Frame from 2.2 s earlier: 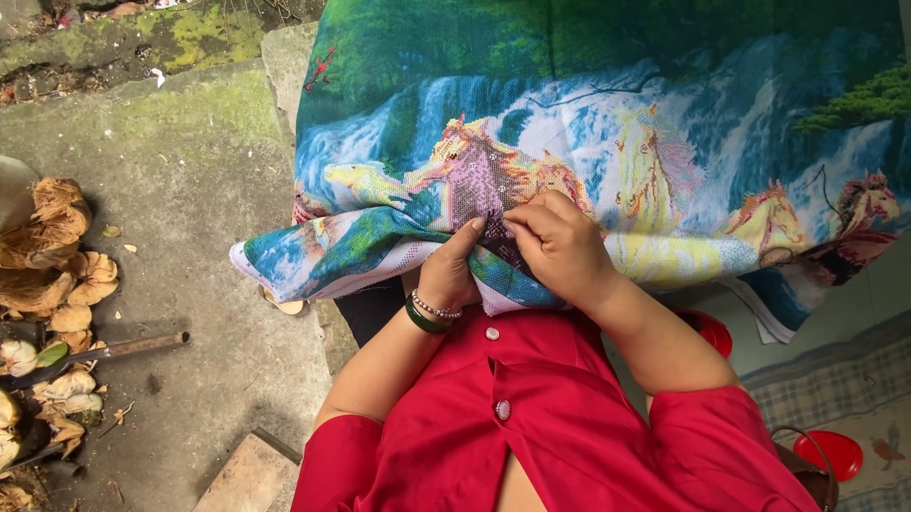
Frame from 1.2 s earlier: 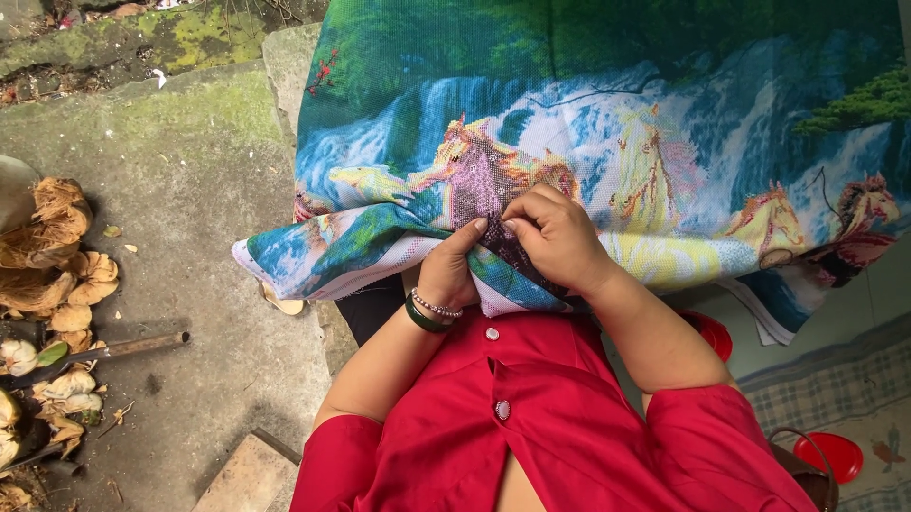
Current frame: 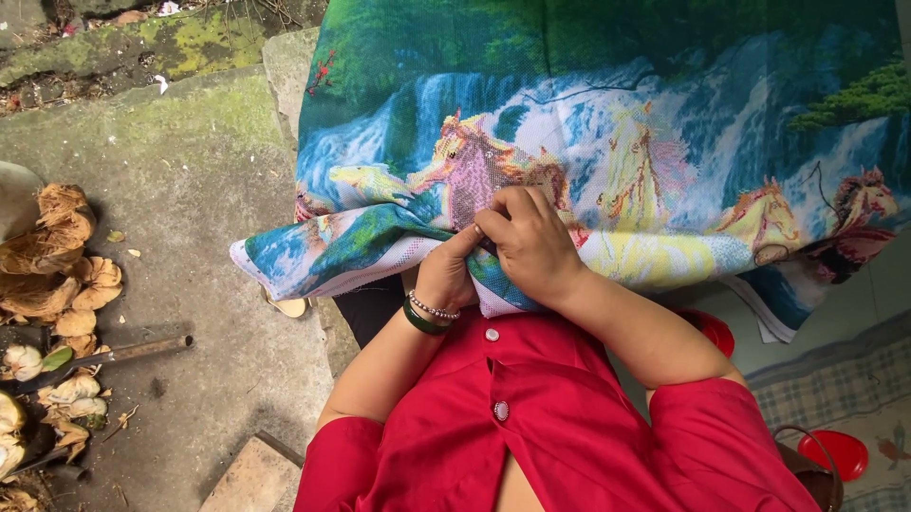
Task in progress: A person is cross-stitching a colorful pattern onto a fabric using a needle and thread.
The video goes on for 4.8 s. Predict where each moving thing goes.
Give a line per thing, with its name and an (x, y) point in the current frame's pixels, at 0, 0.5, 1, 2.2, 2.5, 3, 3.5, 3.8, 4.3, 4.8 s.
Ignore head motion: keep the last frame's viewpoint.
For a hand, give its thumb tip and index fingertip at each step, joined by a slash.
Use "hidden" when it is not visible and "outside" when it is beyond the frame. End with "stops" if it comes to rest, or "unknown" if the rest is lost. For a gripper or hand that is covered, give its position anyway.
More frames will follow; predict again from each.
needle with dark thread: (478, 222) (601, 207) (489, 234) (493, 218) stops
right hand: (497, 231)/(476, 217) (660, 172)/(662, 176) (503, 234)/(501, 236) (492, 226)/(496, 227) stops

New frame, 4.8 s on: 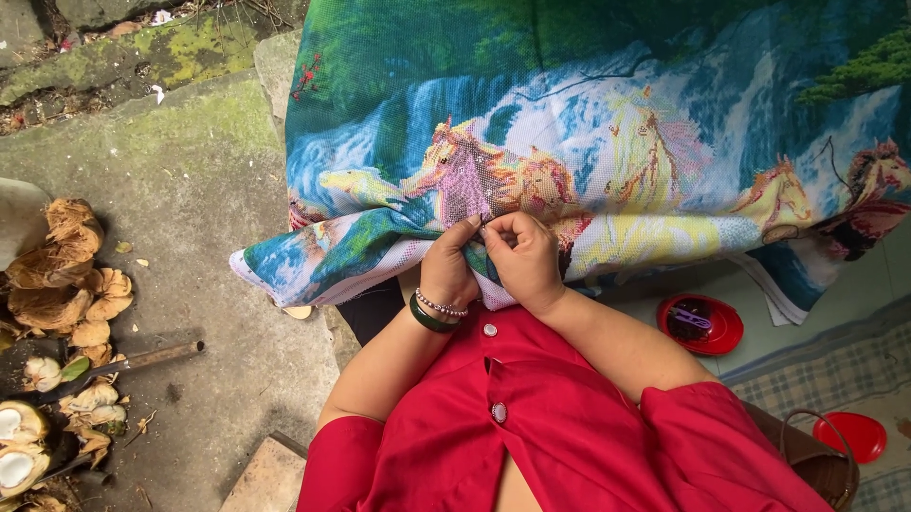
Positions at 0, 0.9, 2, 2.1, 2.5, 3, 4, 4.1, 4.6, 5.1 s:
right hand: (485, 229)/(492, 230) (482, 234)/(491, 234) (485, 241)/(489, 236) (485, 241)/(489, 236) (485, 241)/(488, 236) (486, 242)/(488, 237) (491, 241)/(493, 234) (491, 241)/(493, 234) (490, 241)/(505, 221) (493, 223)/(478, 209)

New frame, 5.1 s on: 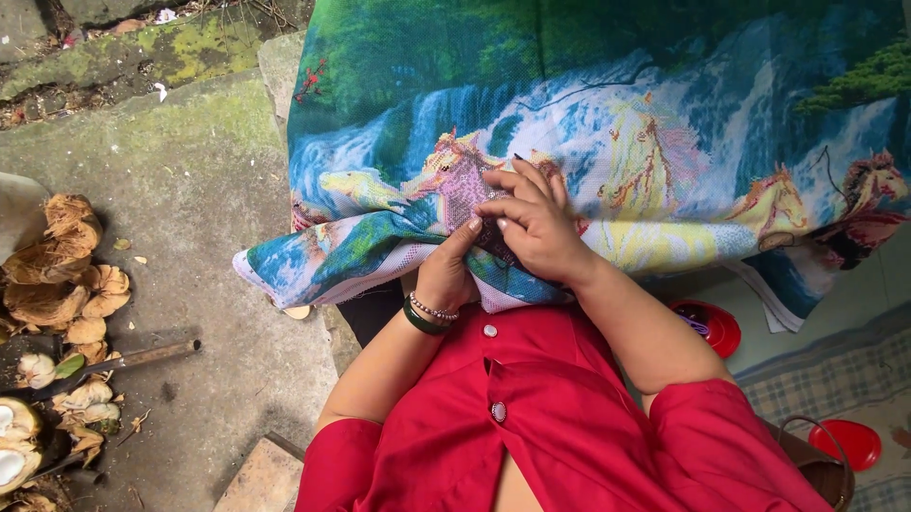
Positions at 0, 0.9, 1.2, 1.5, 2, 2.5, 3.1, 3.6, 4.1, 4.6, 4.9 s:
needle with dark thread: (477, 216) (561, 182) (499, 228) (500, 229) (498, 227) (496, 228) (478, 225) (606, 119) (500, 237) stops
left hand: (474, 223)/(497, 211) (479, 229)/(506, 218) (480, 231)/(503, 228) (481, 233)/(503, 230) (482, 234)/(505, 230) (480, 231)/(502, 223) (481, 234)/(509, 224) (481, 231)/(504, 219) (480, 228)/(497, 228) stops
right hand: (497, 224)/(482, 210) (582, 191)/(573, 180) (505, 231)/(508, 226) (507, 235)/(508, 230) (507, 232)/(508, 228) (505, 231)/(504, 222) (497, 231)/(479, 218) (663, 88)/(666, 91) (510, 237)/(507, 232) (501, 238)/(501, 239) (502, 236)/(502, 238)

